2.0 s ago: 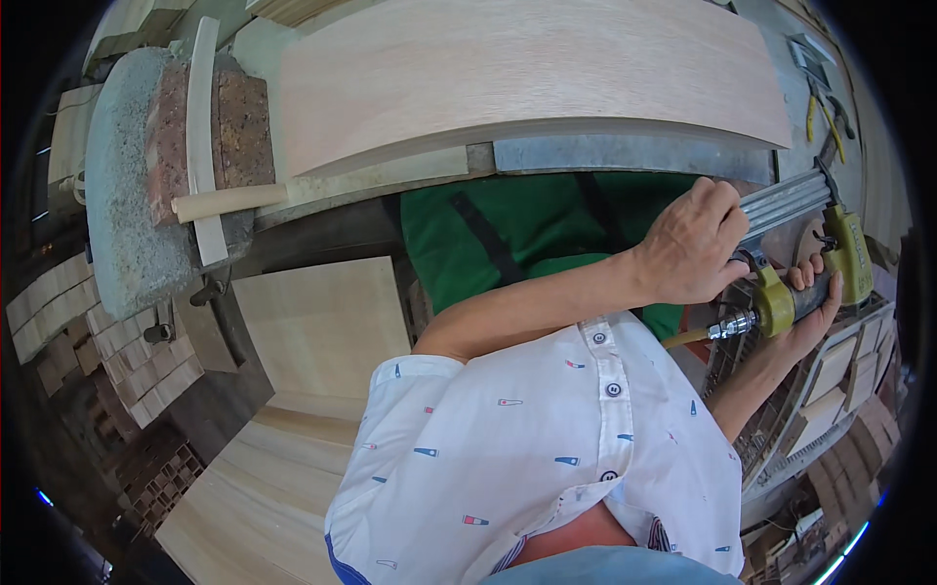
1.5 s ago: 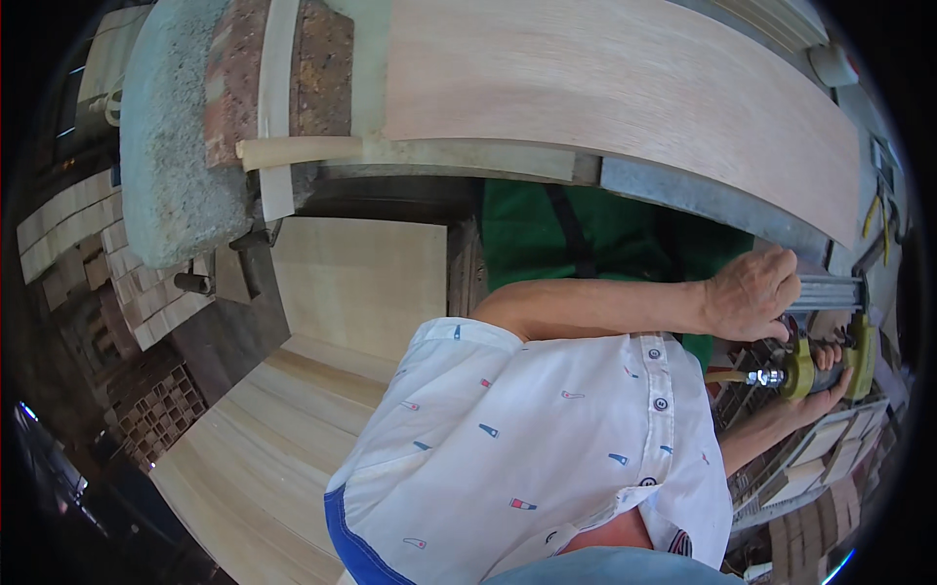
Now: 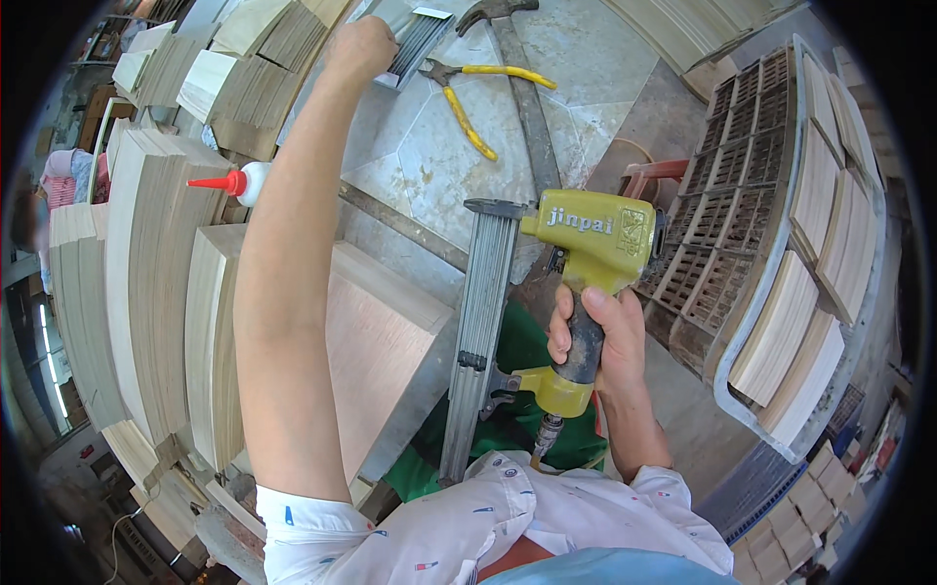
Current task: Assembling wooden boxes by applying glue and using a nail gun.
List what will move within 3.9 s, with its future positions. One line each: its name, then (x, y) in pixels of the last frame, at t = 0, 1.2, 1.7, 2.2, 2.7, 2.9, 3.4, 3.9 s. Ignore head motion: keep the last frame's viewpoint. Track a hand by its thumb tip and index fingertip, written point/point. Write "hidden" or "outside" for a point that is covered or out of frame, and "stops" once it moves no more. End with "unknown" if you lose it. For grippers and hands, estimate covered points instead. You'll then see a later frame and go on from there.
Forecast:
yellow-green pneumatic nail gun: (564, 285) (569, 283) (606, 288) (597, 373) (620, 407) (630, 380) (518, 490) (320, 524)
strip of nails: hidden hidden (478, 245) (495, 312) hidden hidden hidden hidden
left hand: (390, 47)/(390, 43) (405, 32)/(405, 33) (469, 238)/(456, 239) (481, 330)/(460, 325) (534, 347)/(503, 341) (487, 482)/(463, 465) (445, 546)/(430, 534) (366, 578)/(339, 557)
right hand: (595, 289)/(573, 282) (599, 283)/(578, 278) (638, 287)/(615, 284) (632, 368)/(611, 359) (659, 404)/(636, 392) (674, 375)/(648, 363) (641, 389)/(617, 390) (337, 480)/(320, 448)

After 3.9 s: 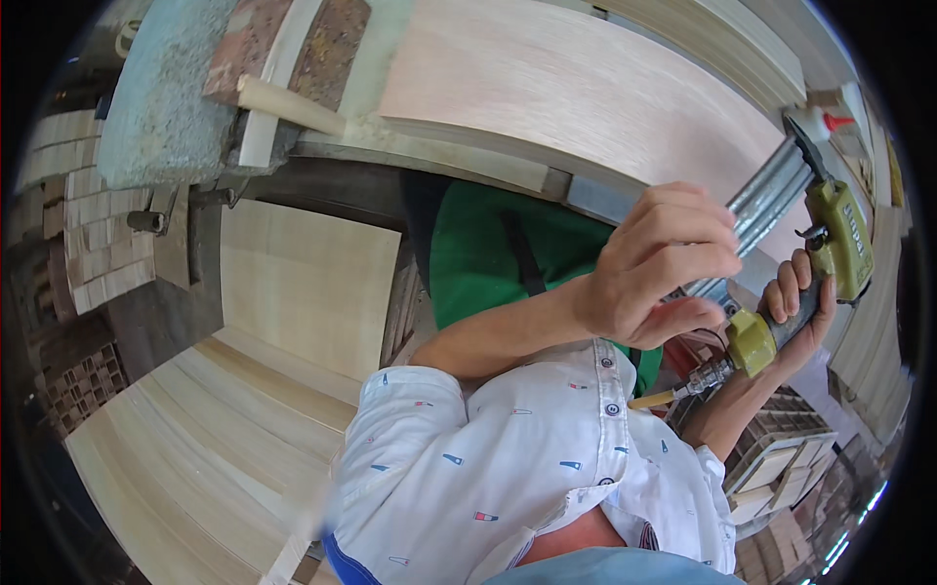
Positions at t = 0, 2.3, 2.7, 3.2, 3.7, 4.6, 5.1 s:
yellow-green pneumatic nail gun: (805, 256) (804, 273) (783, 255) (768, 241) (777, 256) (807, 305) (804, 304)
stack of plywood panels: (600, 102) (583, 124) (551, 99) (543, 96) (554, 98) (591, 119) (598, 116)
left hand: (715, 328)/(725, 259) (366, 88)/(366, 66) (356, 86)/(357, 67) (357, 87)/(359, 67) stops
right hand: (832, 284)/(813, 241) (790, 298)/(792, 301) (770, 280)/(773, 280) (753, 276)/(761, 266) (769, 288)/(772, 287) (803, 322)/(802, 322) (803, 321)/(799, 326)

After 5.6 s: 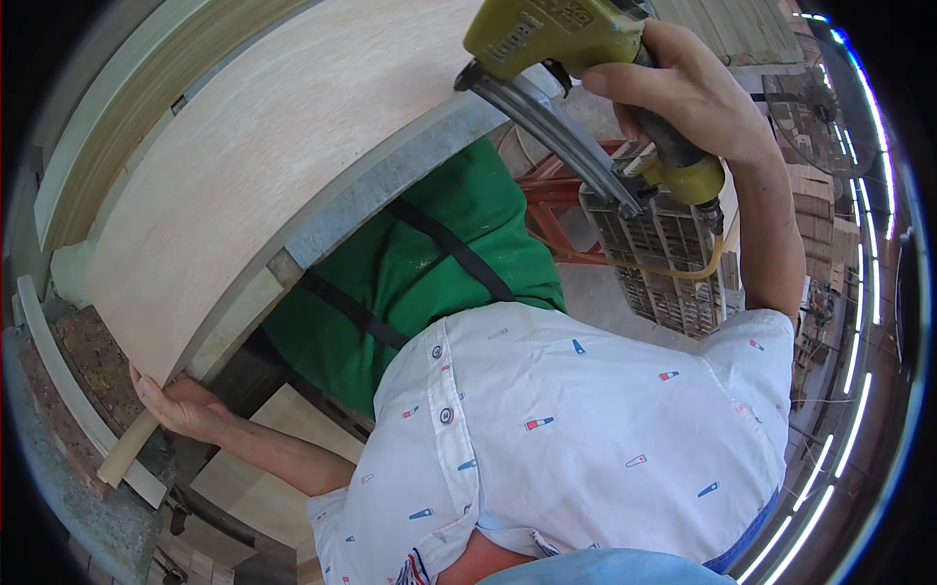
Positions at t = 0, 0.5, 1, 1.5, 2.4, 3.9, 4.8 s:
yellow-green pneumatic nail gun: (583, 66) outside (560, 5) stops
stack of plywood panels: (278, 161) (296, 122) (296, 122) (268, 147) (334, 91) (328, 87) (339, 82)
left hand: (140, 386)/(131, 358) (285, 336)/(271, 317) (353, 262)/(307, 239) (378, 206)/(305, 211) (185, 87)/(202, 85) (133, 377)/(121, 377) (160, 310)/(114, 309)
right hand: (595, 75)/(603, 74) outside outside (218, 91)/(243, 72) (360, 230)/(361, 155) (540, 31)/(527, 34) (559, 39)/(533, 37)

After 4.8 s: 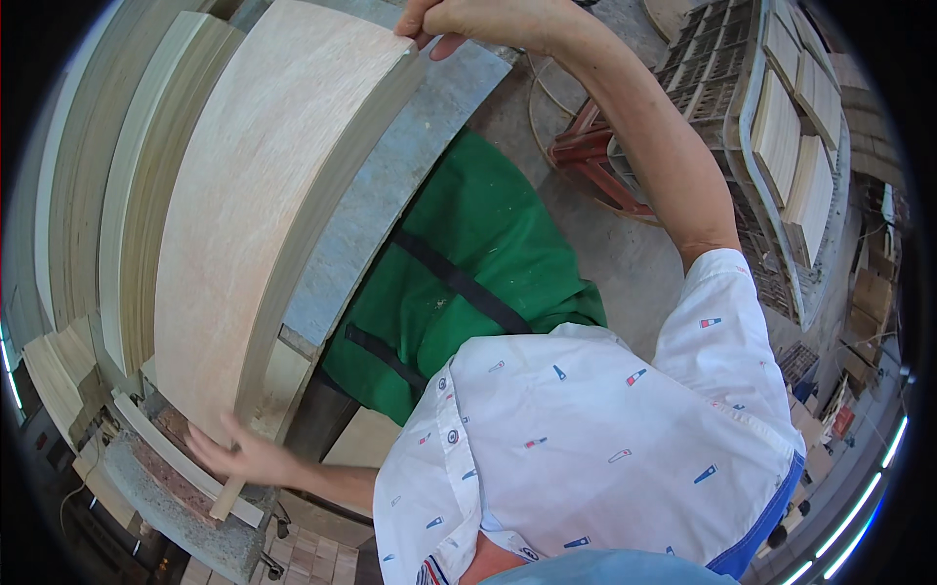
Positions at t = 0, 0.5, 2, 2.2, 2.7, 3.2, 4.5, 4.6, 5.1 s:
yellow-green pneumatic nail gun: outside outside (482, 22) (480, 25) (479, 33) outside (266, 118) (202, 222) (185, 416)
stack of plywood panels: (261, 197) (246, 214) (239, 246) (242, 245) (243, 247) (233, 240) (205, 349) (207, 362) (207, 391)
left hand: (222, 410)/(191, 418) (380, 90)/(374, 55) (379, 79)/(377, 59) (379, 80)/(378, 57) (380, 80)/(376, 56) (375, 86)/(376, 58) (242, 413)/(207, 428) (242, 425)/(213, 435) (250, 417)/(227, 417)
right hand: (446, 19)/(421, 31) (444, 25)/(420, 32) (453, 20)/(500, 14) (458, 26)/(501, 14) (461, 31)/(496, 19) outside (239, 133)/(280, 77) (185, 257)/(208, 193) (193, 445)/(181, 396)

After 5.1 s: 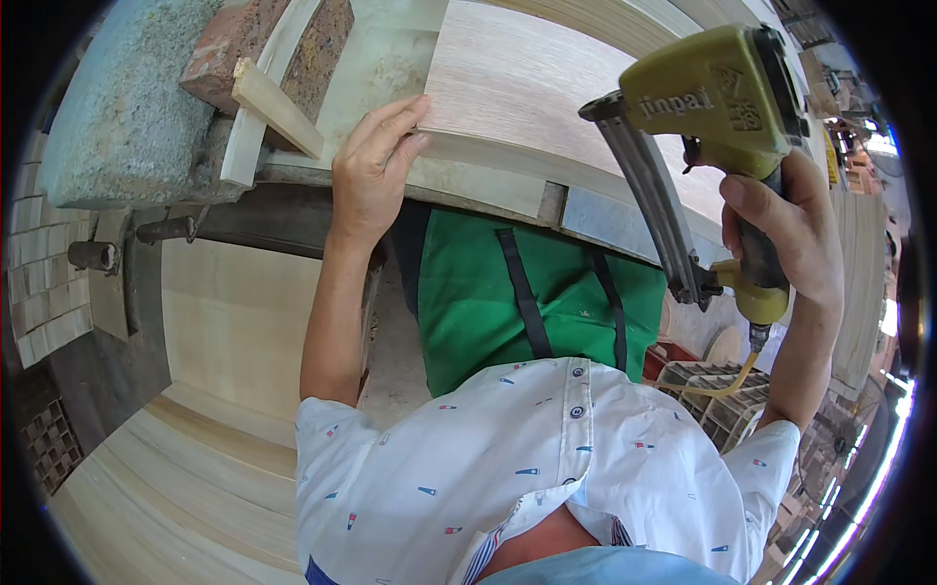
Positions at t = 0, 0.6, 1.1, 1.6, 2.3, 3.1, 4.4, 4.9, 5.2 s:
yellow-green pneumatic nail gun: (710, 154) (663, 131) (683, 151) (688, 150) (827, 275) (775, 259) stops
stack of plywood panels: (586, 110) (546, 99) (566, 97) (564, 100) (661, 155) (687, 156) (697, 105) (622, 135) (697, 170)
left hand: (421, 135)/(425, 97) (429, 107)/(413, 54) (467, 21)/(475, 5) (467, 22)/(471, 4) (419, 50)/(411, 33) (398, 66)/(395, 66) (419, 134)/(359, 33) (393, 114)/(331, 32) (363, 63)/(370, 67)
right hand: (728, 178)/(725, 163) (672, 169)/(671, 153) (687, 182)/(686, 171) (695, 182)/(694, 167) (831, 268)/(828, 272) (770, 206)/(759, 213) unknown

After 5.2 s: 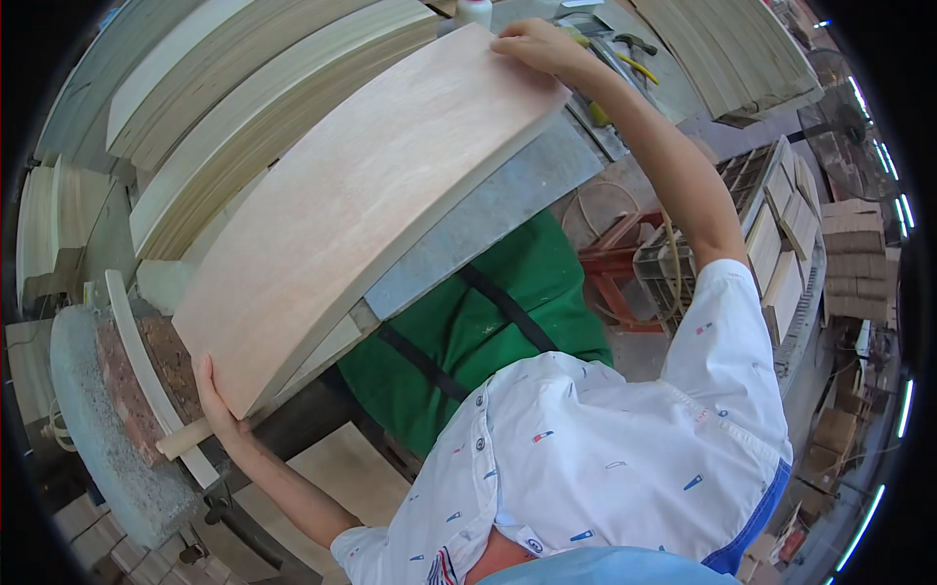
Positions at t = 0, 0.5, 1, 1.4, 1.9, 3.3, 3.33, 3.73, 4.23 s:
yellow-green pneumatic nail gun: (593, 99) (593, 99) (578, 79) (455, 117) (231, 378) (249, 348) (251, 345) (256, 341) (214, 330)
stack of plywood panels: (373, 197) (359, 204) (314, 237) (307, 240) (314, 268) (322, 296) (323, 296) (303, 298) (293, 268)
left hand: (200, 357)/(210, 341) (216, 347)/(210, 337) (230, 359)/(217, 334) (231, 355)/(220, 327) stops
right hand: (495, 42)/(497, 42) (569, 23)/(573, 18) (578, 49)/(597, 51) (591, 1)/(605, 14) (249, 361)/(256, 323) (226, 408)/(230, 357) (222, 413)/(226, 362) (257, 374)/(268, 331) (181, 353)/(191, 328)

